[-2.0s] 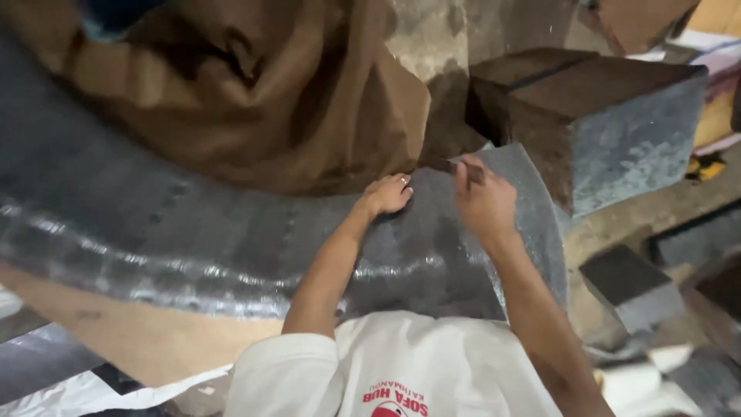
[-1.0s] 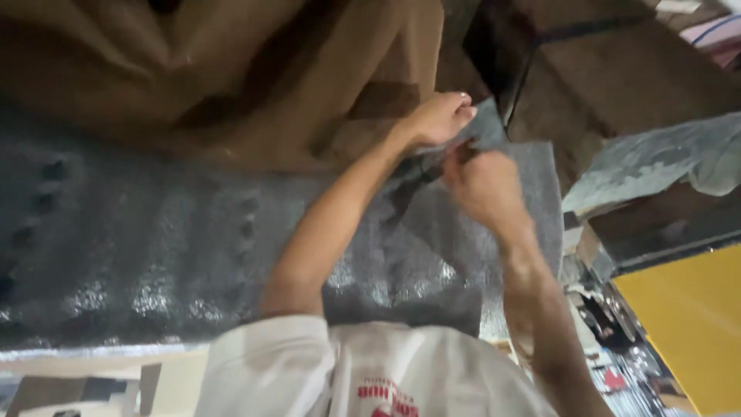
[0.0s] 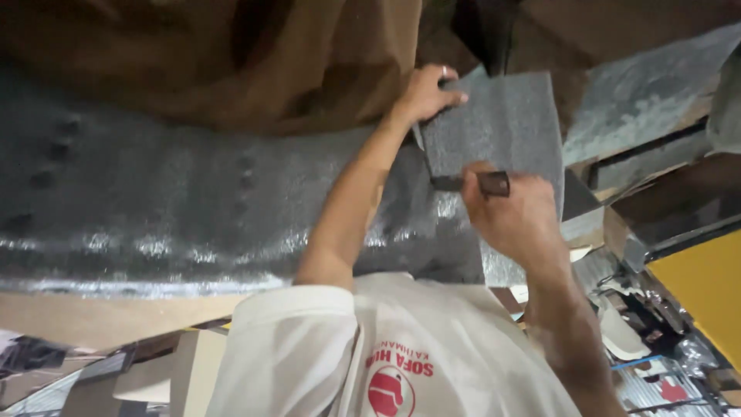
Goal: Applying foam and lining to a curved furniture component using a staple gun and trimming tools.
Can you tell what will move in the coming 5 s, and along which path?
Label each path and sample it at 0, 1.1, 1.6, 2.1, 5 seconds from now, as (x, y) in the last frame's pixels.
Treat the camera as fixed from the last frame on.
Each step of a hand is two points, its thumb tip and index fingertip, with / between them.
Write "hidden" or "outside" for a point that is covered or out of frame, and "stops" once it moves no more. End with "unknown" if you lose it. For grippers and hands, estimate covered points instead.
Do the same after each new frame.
long knife with dark handle: (465, 183) (487, 284) (532, 336) (637, 325) (398, 319)
wide grey foam piece: (496, 151) (491, 130) (499, 126) (541, 154) (214, 268)
left hand: (464, 107)/(454, 82) (483, 177)/(467, 139) (507, 212)/(482, 174) (547, 263)/(529, 223) unknown
right hand: (459, 175)/(461, 177) (486, 298)/(490, 297) (537, 350)/(540, 344) (632, 318)/(652, 309) (413, 317)/(407, 318)

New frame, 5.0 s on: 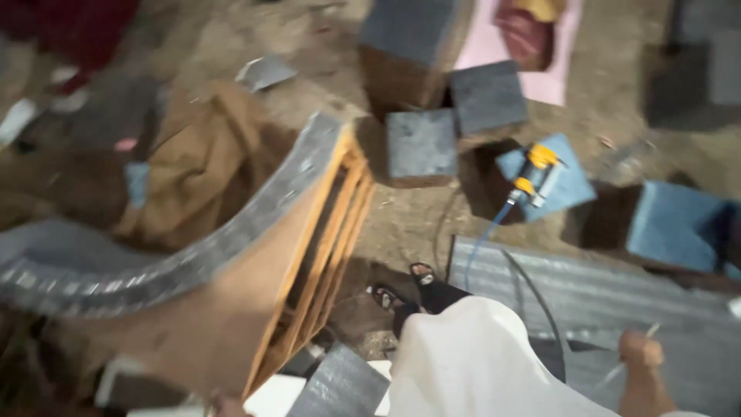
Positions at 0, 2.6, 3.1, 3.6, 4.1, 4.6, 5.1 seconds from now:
long knife with dark handle: (631, 353) hidden hidden hidden (191, 412) (118, 334) (66, 249)

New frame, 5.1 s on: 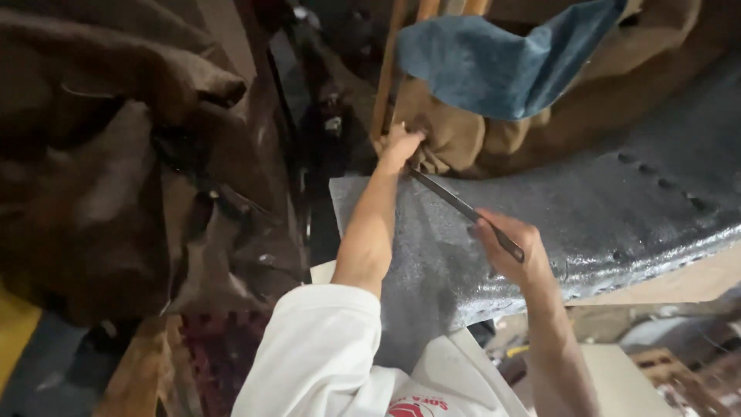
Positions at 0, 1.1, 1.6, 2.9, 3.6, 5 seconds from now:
long knife with dark handle: (465, 211) (464, 178) (444, 205) (463, 277) (479, 363) (474, 321)
narrow grey foam piece: (403, 266) (392, 274) (395, 266) (355, 392) outside outside
left hand: (427, 123)/(413, 125) (406, 178)/(402, 181) (408, 176)/(400, 183) (370, 288)/(351, 263) (303, 332)/(276, 328) (445, 297)/(439, 286)
right hand: (484, 225)/(480, 215) (453, 170)/(454, 172) (466, 206)/(460, 190) (479, 279)/(474, 273) (491, 371)/(472, 359) (482, 323)/(474, 317)

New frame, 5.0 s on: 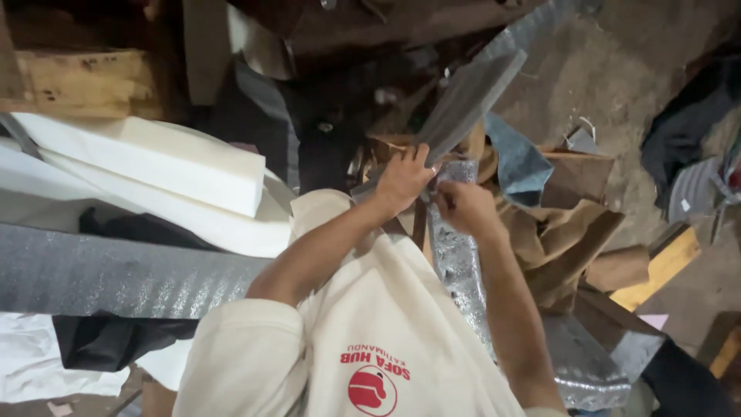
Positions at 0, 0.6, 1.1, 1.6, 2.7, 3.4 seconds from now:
long knife with dark handle: (440, 197) (428, 231) (420, 194) (413, 163) hidden outside
narrow grey foam piece: (463, 107) (397, 100) (161, 109) (134, 213) hidden hidden
curved wooden furniture component with foam and fabric: (509, 313) (509, 313) (509, 313) hidden (488, 365) (483, 338)
left hand: (424, 177)/(431, 169) (369, 168)/(365, 157) (191, 188)/(167, 158) (140, 250)/(111, 245) (480, 297)/(486, 288) (504, 333)/(500, 315)
right hand: (452, 200)/(446, 194) (444, 241)/(445, 234) unknown

